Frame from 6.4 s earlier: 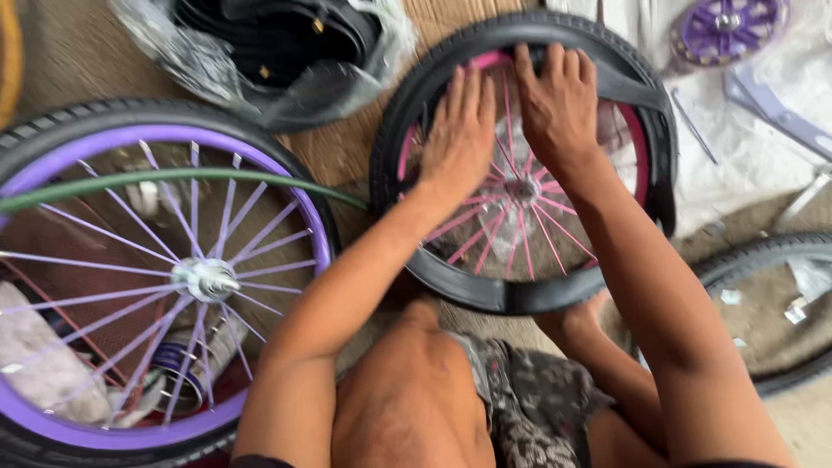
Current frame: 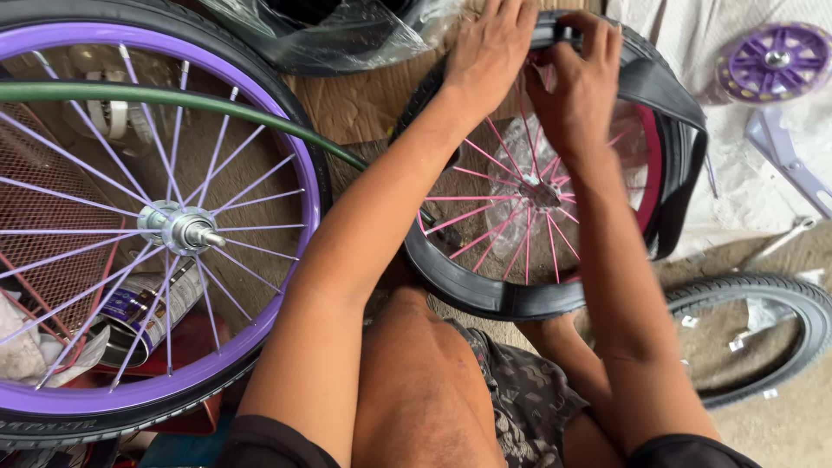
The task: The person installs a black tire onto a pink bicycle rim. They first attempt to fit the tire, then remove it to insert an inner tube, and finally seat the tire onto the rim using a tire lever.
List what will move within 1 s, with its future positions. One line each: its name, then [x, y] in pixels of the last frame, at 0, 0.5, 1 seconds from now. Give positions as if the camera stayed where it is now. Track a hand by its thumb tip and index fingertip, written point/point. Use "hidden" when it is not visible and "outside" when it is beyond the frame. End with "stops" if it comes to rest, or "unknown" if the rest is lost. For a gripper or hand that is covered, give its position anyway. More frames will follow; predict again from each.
pink spoked bicycle rim: [541, 192] [542, 202] [549, 215]
left hand: [524, 26]/outside [510, 54]/[548, 0] [538, 65]/[566, 21]

